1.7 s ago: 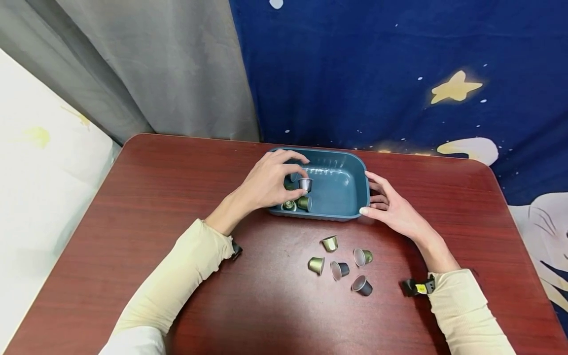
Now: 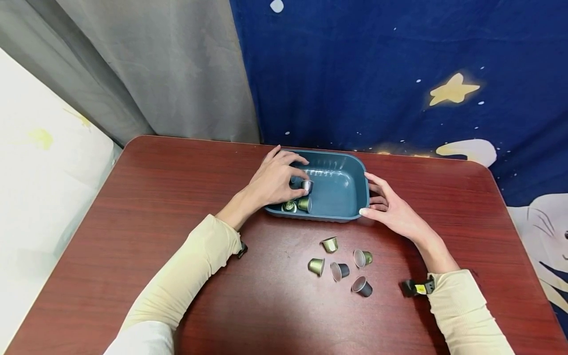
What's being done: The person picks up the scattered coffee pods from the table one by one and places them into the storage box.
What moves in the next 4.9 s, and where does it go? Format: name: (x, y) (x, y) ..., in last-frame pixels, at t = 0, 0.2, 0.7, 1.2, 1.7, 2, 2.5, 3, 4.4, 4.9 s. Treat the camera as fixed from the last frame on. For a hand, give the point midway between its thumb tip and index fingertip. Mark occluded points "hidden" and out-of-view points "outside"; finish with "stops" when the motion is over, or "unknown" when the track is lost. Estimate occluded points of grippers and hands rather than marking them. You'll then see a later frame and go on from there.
left hand: (303, 188) (303, 189) (303, 190) (305, 188) (301, 180) (297, 177) (284, 181) (273, 182) (266, 184) (266, 184)
right hand: (359, 191) (359, 192) (359, 192) (359, 192) (363, 193) (361, 200) (364, 214) (366, 226) (357, 255) (357, 259)

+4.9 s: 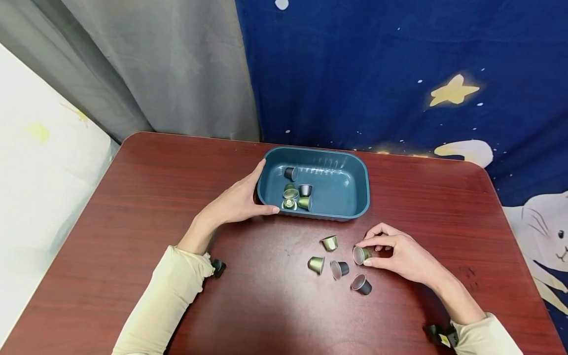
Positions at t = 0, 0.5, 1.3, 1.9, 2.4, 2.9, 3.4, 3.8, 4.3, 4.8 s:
green coffee pod: (361, 255) (362, 254) (365, 247) (370, 240) (369, 239) (368, 229) (366, 224) (362, 212) (355, 205) (349, 203)
right hand: (357, 257) (358, 257) (362, 250) (366, 245) (366, 242) (365, 234) (363, 228) (359, 216) (351, 210) (345, 206)

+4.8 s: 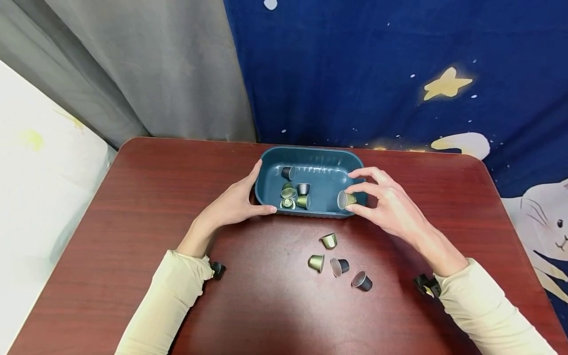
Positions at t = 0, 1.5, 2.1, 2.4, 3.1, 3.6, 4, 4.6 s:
green coffee pod: (346, 200) (334, 196) (328, 194) (326, 195) (324, 200) (323, 203) stops
right hand: (342, 203) (328, 198) (323, 196) (321, 197) (318, 202) stops

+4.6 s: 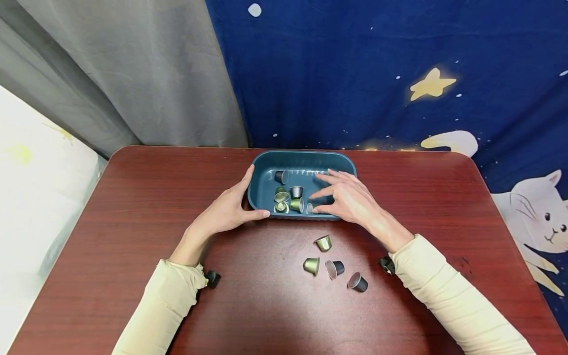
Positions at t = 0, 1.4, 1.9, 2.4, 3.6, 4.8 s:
right hand: (308, 206) (310, 200) (317, 205) (322, 216) (337, 250) (345, 272)

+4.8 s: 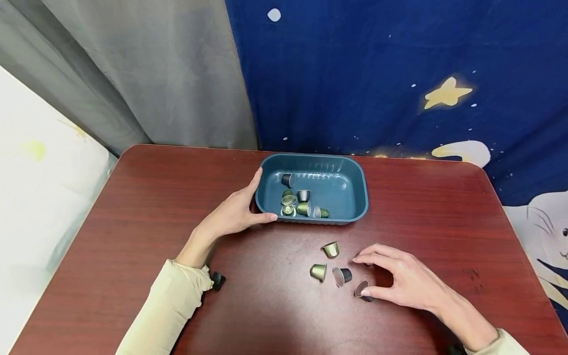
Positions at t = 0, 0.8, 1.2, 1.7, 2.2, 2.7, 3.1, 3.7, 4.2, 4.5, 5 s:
black coffee pod: (364, 291) (364, 291) (365, 289) (366, 284) (365, 283) (366, 278) (369, 270) (369, 261) (371, 248) (369, 240) (367, 231)
right hand: (354, 280) (356, 288) (356, 289) (357, 288) (356, 288) (359, 283) (363, 276) (363, 267) (363, 252) (363, 243) (361, 235)

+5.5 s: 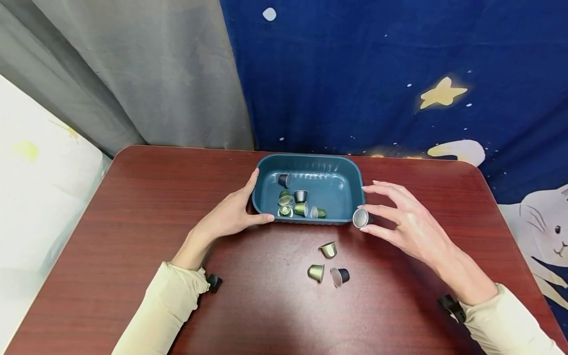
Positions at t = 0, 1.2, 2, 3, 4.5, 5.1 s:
black coffee pod: (361, 218) (351, 200) (340, 192) (328, 194) (319, 195) (319, 194)
right hand: (356, 222) (346, 202) (335, 195) (321, 196) (315, 193) (314, 195)

